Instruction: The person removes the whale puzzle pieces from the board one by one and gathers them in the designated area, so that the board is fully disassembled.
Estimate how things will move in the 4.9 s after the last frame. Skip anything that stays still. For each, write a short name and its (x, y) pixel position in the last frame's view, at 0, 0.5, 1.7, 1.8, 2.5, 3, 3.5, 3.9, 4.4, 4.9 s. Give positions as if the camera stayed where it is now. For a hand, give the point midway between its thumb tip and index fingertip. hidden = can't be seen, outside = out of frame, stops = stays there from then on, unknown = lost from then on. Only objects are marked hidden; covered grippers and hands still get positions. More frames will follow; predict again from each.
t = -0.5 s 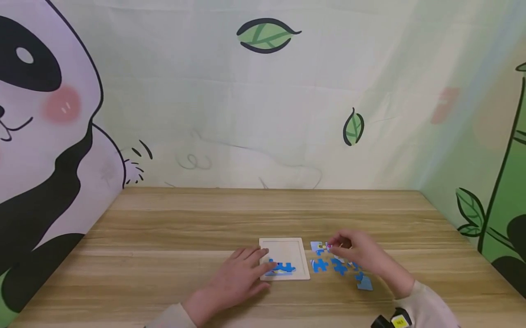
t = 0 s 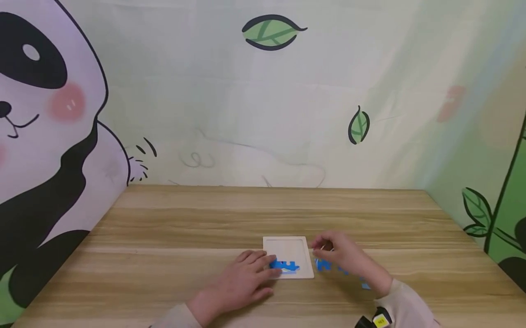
blue whale puzzle edge piece: (291, 268) (291, 268) (288, 268) (288, 268) (289, 267) (293, 262) (303, 257) (311, 256) (319, 261) (327, 266)
right hand: (305, 243) (291, 252) (288, 256) (287, 256) (287, 251) (291, 247) (301, 243) (308, 242) (314, 245) (322, 250)

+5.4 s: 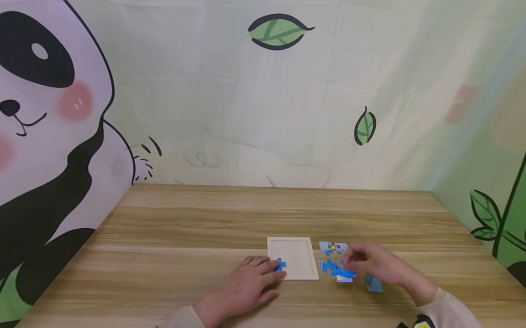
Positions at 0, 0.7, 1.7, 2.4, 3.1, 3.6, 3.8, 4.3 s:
blue whale puzzle edge piece: (344, 275) (353, 284) stops
left hand: (278, 273) (278, 274) (278, 274) (278, 273) (274, 265) (271, 263) stops
right hand: (336, 258) (343, 265) (344, 268) (338, 255) (320, 247) (305, 250) (300, 251) (288, 253)

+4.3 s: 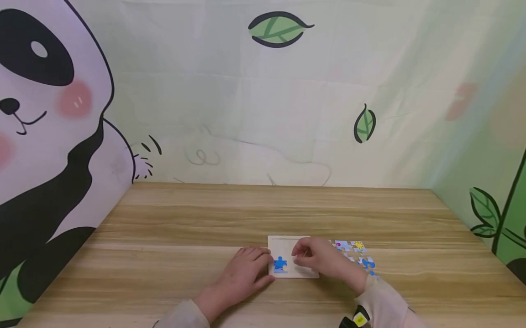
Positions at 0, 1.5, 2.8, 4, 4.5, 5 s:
blue whale puzzle corner piece: (280, 266) (280, 265) (283, 260) (306, 256) (320, 265) (328, 273)
right hand: (289, 251) (278, 251) (281, 246) (302, 240) (314, 249) (321, 256)

